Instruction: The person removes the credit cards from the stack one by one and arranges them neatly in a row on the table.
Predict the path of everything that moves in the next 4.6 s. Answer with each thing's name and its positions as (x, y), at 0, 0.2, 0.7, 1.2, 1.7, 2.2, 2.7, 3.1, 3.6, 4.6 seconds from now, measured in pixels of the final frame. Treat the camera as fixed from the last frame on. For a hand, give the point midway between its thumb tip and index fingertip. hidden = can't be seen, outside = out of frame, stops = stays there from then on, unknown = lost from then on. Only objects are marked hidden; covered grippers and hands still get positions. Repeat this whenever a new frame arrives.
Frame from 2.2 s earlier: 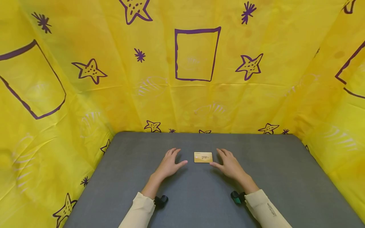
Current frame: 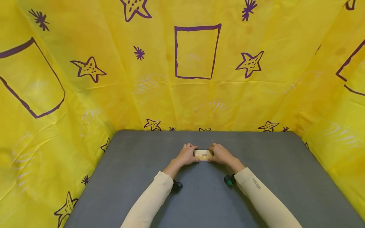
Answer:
yellow credit card: (203, 155) (203, 155) (203, 155) (203, 154) (203, 155) (199, 158) (194, 160) (189, 162) (177, 164) (154, 169)
left hand: (198, 155) (198, 156) (198, 156) (198, 156) (197, 157) (193, 158) (188, 161) (181, 164) (170, 167) (147, 171)
right hand: (206, 158) (206, 157) (206, 157) (206, 156) (206, 158) (203, 160) (199, 162) (193, 165) (181, 167) (159, 172)

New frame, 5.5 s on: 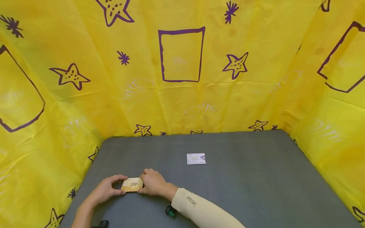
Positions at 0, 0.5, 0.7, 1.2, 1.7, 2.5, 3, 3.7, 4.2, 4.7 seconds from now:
left hand: (124, 187) (125, 189) (125, 189) (124, 190) (124, 190) (124, 189) (126, 186) (150, 166) (161, 160) (175, 155)
right hand: (136, 189) (136, 189) (136, 190) (136, 189) (136, 190) (137, 189) (141, 186) (158, 173) (175, 164) (188, 156)

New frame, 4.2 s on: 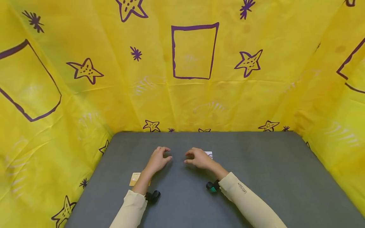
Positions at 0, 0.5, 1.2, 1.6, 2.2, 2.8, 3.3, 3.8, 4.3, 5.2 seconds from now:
white credit card: (208, 155) (208, 155) (203, 156) (203, 156) (203, 156) (202, 156) (203, 156) (202, 156) stops
left hand: (169, 155) (182, 152) (194, 154) (196, 156) (197, 157) (197, 158) (197, 157) (197, 157) (195, 156) (193, 156)
right hand: (183, 160) (195, 154) (203, 154) (205, 157) (206, 158) (206, 158) (206, 158) (205, 157) stops

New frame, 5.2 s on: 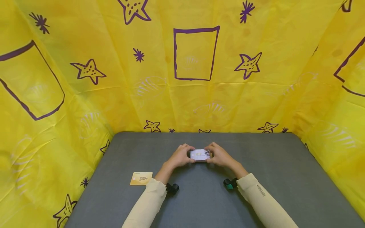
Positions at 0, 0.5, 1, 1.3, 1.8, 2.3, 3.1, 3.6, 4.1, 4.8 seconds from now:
white credit card: (200, 155) (199, 155) (198, 156) (196, 157) (191, 159) (185, 160) (179, 164) (175, 166) (171, 168) (167, 171)
left hand: (193, 157) (192, 157) (191, 158) (189, 159) (184, 162) (178, 163) (171, 167) (168, 169) (164, 170) (159, 173)
right hand: (203, 156) (203, 157) (201, 158) (199, 159) (195, 161) (188, 162) (182, 166) (178, 168) (174, 170) (169, 173)

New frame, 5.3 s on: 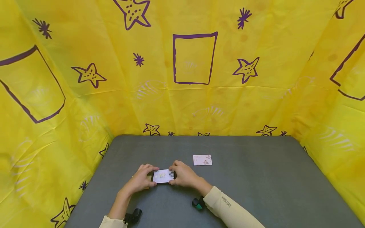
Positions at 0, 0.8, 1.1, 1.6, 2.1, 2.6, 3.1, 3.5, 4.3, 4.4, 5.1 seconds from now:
left hand: (155, 179) (153, 183) (152, 184) (151, 185) (150, 185) (150, 184) (155, 179) (163, 170) (180, 166) (182, 165) (191, 161)
right hand: (166, 179) (165, 183) (164, 184) (164, 186) (163, 185) (166, 182) (173, 176) (182, 168) (198, 160) (199, 160) (203, 161)

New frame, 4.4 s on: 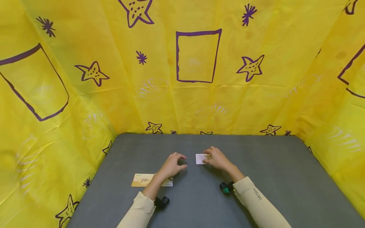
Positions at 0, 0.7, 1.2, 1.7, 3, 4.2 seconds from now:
left hand: (184, 164) (193, 159) stops

